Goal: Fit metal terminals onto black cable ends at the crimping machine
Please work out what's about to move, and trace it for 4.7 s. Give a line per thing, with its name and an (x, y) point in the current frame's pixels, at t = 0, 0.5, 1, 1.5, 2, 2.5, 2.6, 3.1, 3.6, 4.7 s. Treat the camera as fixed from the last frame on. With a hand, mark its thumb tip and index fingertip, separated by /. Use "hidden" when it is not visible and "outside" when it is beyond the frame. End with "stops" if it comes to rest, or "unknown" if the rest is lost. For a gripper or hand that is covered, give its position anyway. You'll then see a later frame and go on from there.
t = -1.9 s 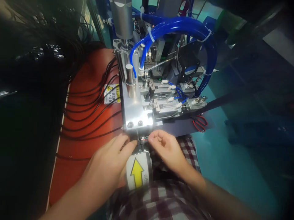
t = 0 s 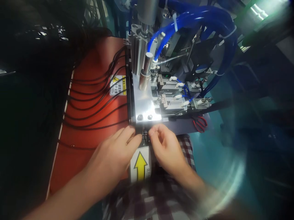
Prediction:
left hand: (127, 144)/(137, 146) (127, 145)/(139, 140) (128, 146)/(140, 137) (126, 147)/(140, 136) (127, 147)/(140, 138) (130, 146)/(140, 137) (131, 145)/(141, 137) (129, 147)/(140, 141) (128, 146)/(139, 143) (127, 146)/(141, 136)
right hand: (150, 131)/(151, 137) (154, 133)/(154, 139) (154, 136)/(151, 140) (155, 135)/(155, 136) (153, 136)/(153, 140) (155, 136)/(155, 138) (156, 134)/(156, 137) (152, 133)/(153, 136) (152, 132)/(153, 136) (156, 133)/(155, 138)

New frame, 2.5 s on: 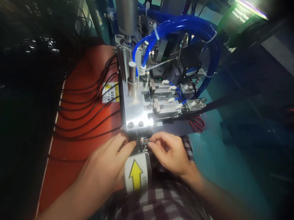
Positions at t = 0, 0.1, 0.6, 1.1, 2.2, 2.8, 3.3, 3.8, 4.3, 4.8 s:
left hand: (124, 155)/(134, 144) (125, 154)/(135, 144) (123, 156)/(135, 148) (122, 155)/(134, 150) (121, 155)/(135, 144) (119, 157)/(134, 144) (122, 157)/(134, 144) (119, 158)/(133, 144) (117, 152)/(132, 143) (122, 151)/(133, 144)
right hand: (149, 143)/(150, 144) (151, 140)/(151, 143) (147, 139)/(148, 142) (147, 138)/(148, 142) (151, 138)/(151, 144) (149, 139)/(148, 144) (149, 137)/(150, 143) (150, 134)/(151, 141) (144, 133)/(148, 142) (148, 132)/(148, 144)

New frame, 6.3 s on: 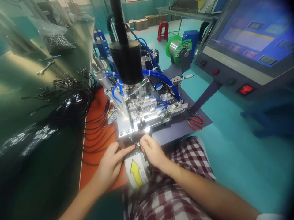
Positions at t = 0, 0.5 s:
black cable with stripped wire ends: (131, 145) (124, 152)
left hand: (121, 153)/(133, 148) (115, 159)/(119, 155)

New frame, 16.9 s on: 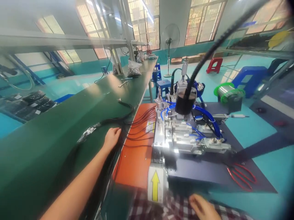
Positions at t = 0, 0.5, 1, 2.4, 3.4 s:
black cable with stripped wire ends: hidden (123, 147) (119, 162) (160, 182) (150, 155)
left hand: (121, 130)/(119, 127) (131, 127)/(128, 124) (123, 151)/(121, 149) (157, 175)/(160, 179) (159, 155)/(157, 159)
right hand: (186, 199)/(186, 201) (177, 204)/(174, 206) (182, 210)/(179, 212) (174, 179)/(170, 176) (160, 159)/(161, 163)

